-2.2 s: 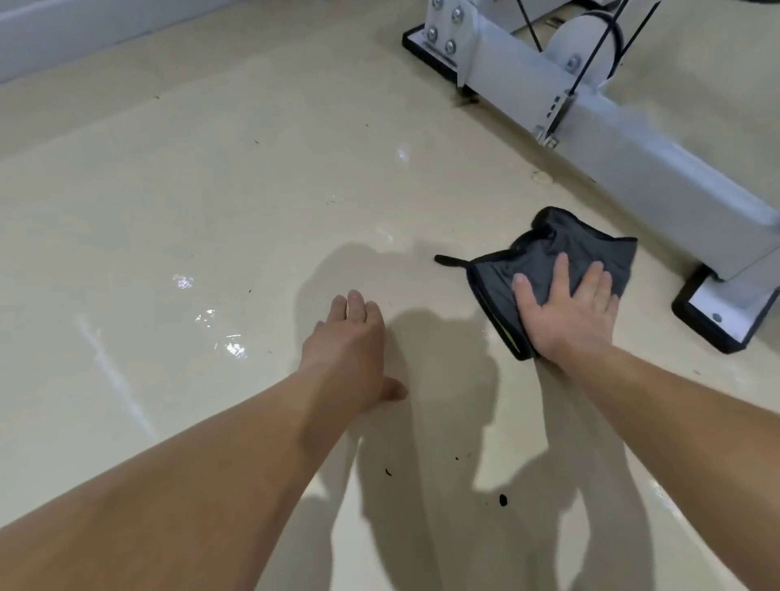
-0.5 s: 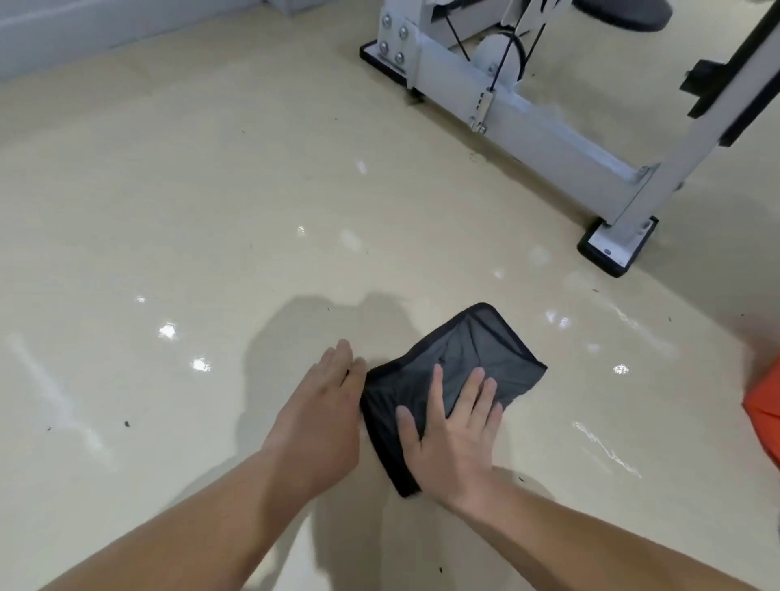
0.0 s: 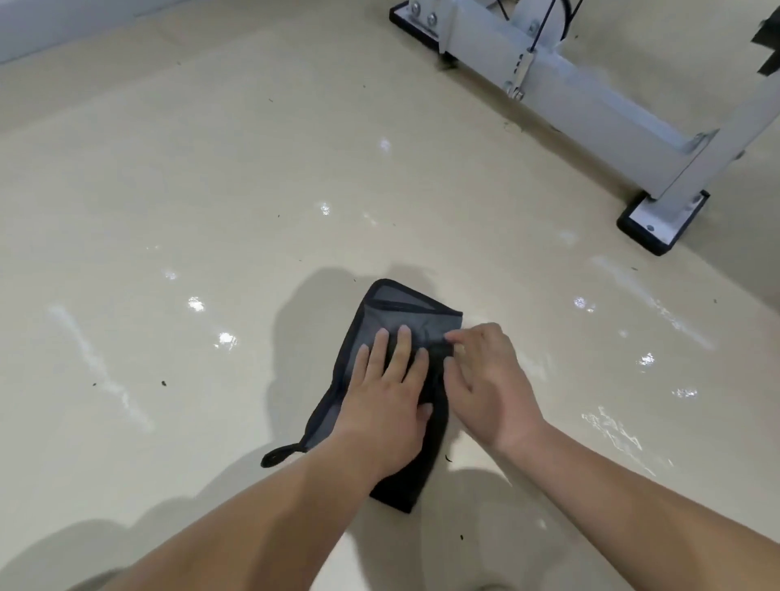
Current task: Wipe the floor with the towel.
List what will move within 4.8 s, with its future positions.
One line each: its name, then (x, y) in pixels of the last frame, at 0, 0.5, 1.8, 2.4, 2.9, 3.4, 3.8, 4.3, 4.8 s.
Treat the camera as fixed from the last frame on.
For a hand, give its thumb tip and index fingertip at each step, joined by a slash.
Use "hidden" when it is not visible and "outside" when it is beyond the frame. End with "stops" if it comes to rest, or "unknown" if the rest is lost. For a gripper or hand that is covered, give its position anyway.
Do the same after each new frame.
gray and green towel with black trim: (390, 384) (260, 398) outside outside outside outside outside hidden outside
left hand: (423, 394)/(418, 337) (302, 390)/(263, 350) outside/(15, 571) outside outside outside outside unknown
right hand: (455, 357)/(450, 338) (311, 311)/(309, 301) outside/(90, 551) outside outside outside outside outside outside

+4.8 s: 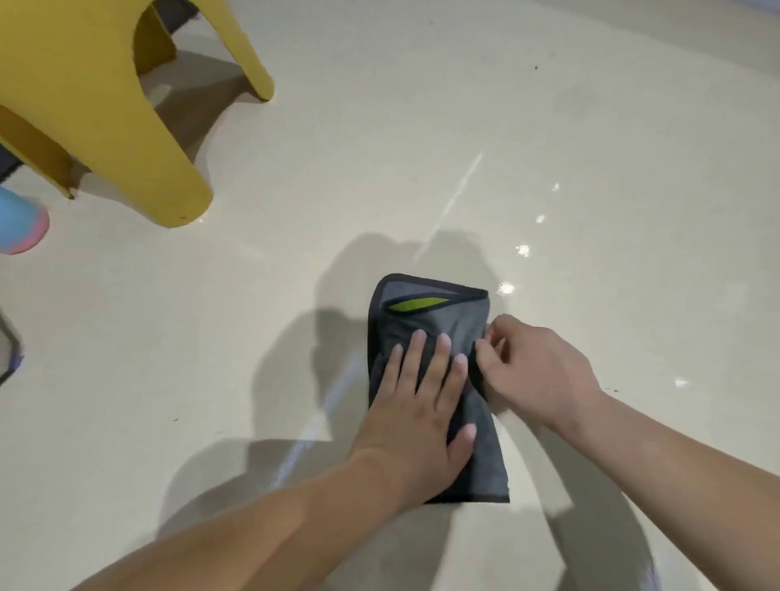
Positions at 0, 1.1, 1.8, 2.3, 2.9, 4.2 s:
gray and green towel with black trim: (433, 390) outside outside outside outside outside
left hand: (470, 422)/(459, 352) outside outside outside outside outside
right hand: (484, 339)/(493, 352) outside outside outside outside outside

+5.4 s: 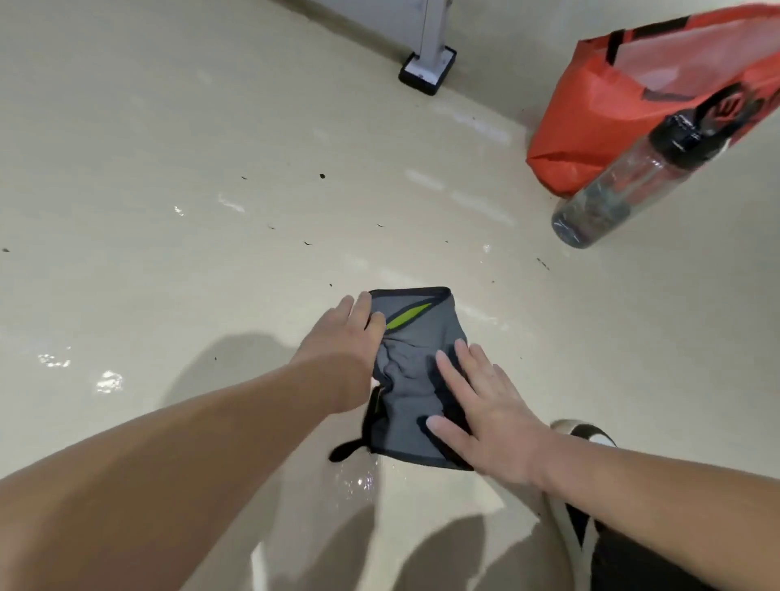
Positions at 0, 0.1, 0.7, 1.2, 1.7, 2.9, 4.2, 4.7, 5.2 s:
gray and green towel with black trim: (416, 375) (420, 380) (425, 379) (577, 348) (614, 370) (447, 344) (307, 406) (219, 517) (283, 425)
left hand: (363, 361)/(378, 306) (381, 375)/(397, 318) (364, 387)/(376, 345) (518, 362)/(524, 325) (546, 378)/(551, 329) (431, 374)/(409, 306) (336, 438)/(331, 369) (264, 560)/(252, 469) (332, 464)/(310, 398)
right hand: (431, 414)/(442, 348) (454, 408)/(464, 349) (396, 401)/(396, 329) (551, 341)/(589, 307) (590, 364)/(634, 339) (422, 380)/(419, 309) (411, 407)/(410, 412) (287, 498)/(298, 489) (469, 571)/(477, 565)

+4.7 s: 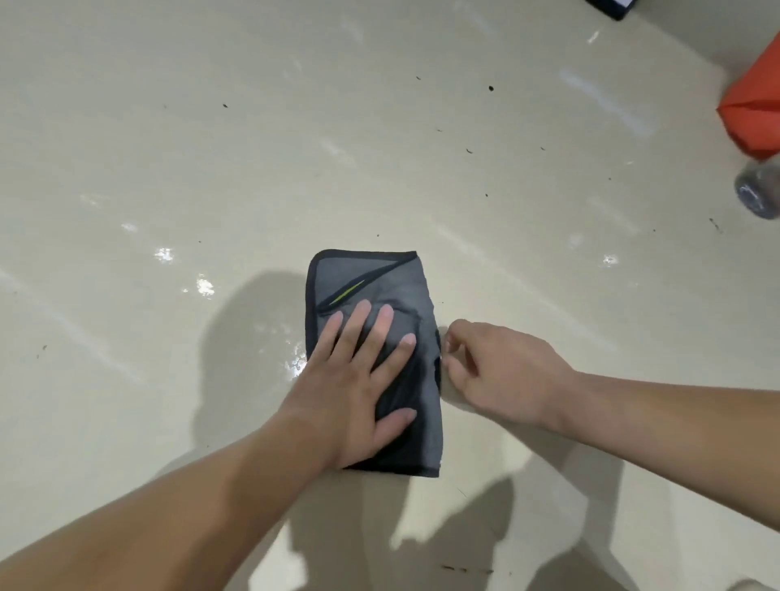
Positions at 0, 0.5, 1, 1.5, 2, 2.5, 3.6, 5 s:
gray and green towel with black trim: (375, 362) (435, 304) (503, 422) (658, 567) (658, 537) outside (668, 466) outside
left hand: (410, 406)/(404, 333) (475, 350)/(460, 290) (547, 478)/(527, 402) outside/(695, 564) (623, 500)/(673, 460) outside (607, 551)/(602, 490) outside/(274, 573)
right hand: (447, 356)/(453, 354) (618, 466)/(621, 468) (627, 505)/(633, 509) outside/(703, 549) (644, 529)/(681, 472) outside (605, 457)/(672, 441) outside/(349, 554)

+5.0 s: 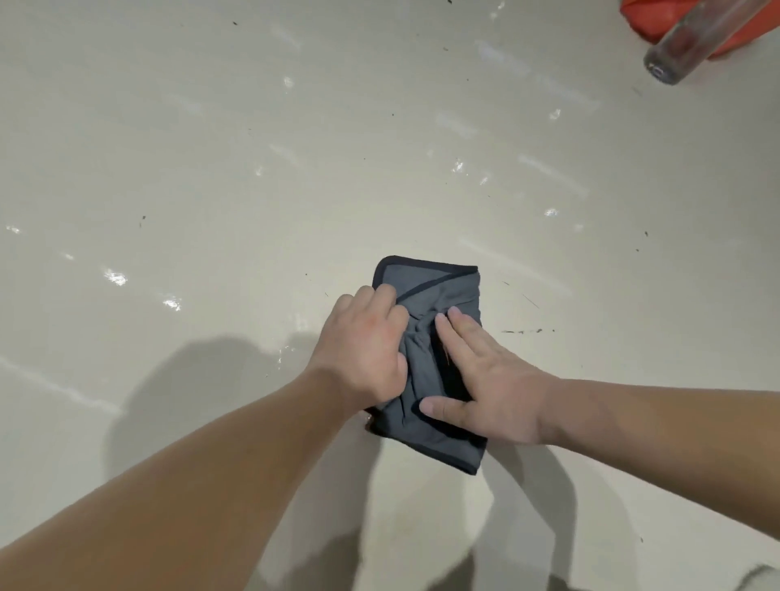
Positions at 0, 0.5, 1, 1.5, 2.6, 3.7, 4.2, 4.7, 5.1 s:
gray and green towel with black trim: (425, 362) (421, 358) (478, 421) (623, 373) (667, 531) (494, 463) (377, 512) outside outside
left hand: (390, 354)/(385, 344) (340, 366)/(359, 347) (388, 452)/(399, 447) (605, 409)/(597, 391) (621, 462)/(638, 430) (562, 484)/(497, 399) (430, 531)/(397, 447) outside outside
right hand: (422, 405)/(440, 312) (367, 404)/(422, 313) (473, 510)/(453, 392) (603, 415)/(610, 335) outside/(639, 480) (582, 451)/(534, 431) (462, 532)/(458, 523) outside outside

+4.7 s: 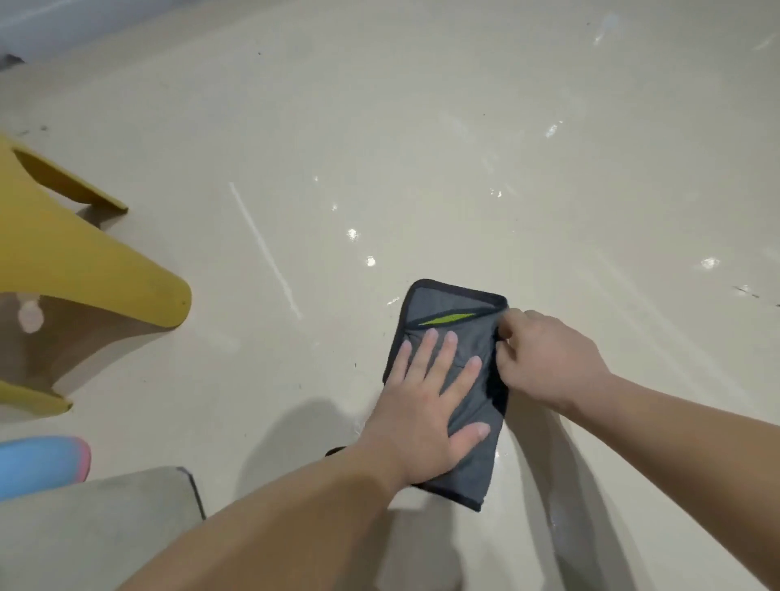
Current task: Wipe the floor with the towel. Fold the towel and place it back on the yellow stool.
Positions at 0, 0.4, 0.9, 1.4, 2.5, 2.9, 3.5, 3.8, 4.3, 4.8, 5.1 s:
gray and green towel with black trim: (446, 390) (322, 378) (307, 433) (477, 384) (702, 556) outside (453, 464) (452, 463) (454, 462) (456, 452) (449, 510)
left hand: (479, 419)/(472, 356) (358, 373)/(317, 332) (348, 425)/(303, 382) (527, 420)/(515, 364) outside outside (491, 507)/(492, 452) (469, 427)/(462, 400) (427, 493)/(429, 475) (376, 526)/(387, 520) (394, 517)/(404, 520)
right hand: (500, 340)/(506, 336) (413, 329)/(419, 331) (350, 346)/(360, 349) (595, 387)/(608, 406) outside outside (537, 515)/(545, 531) (514, 481)/(516, 496) (445, 530)/(460, 531) (452, 586)/(460, 576) (479, 547)/(490, 542)

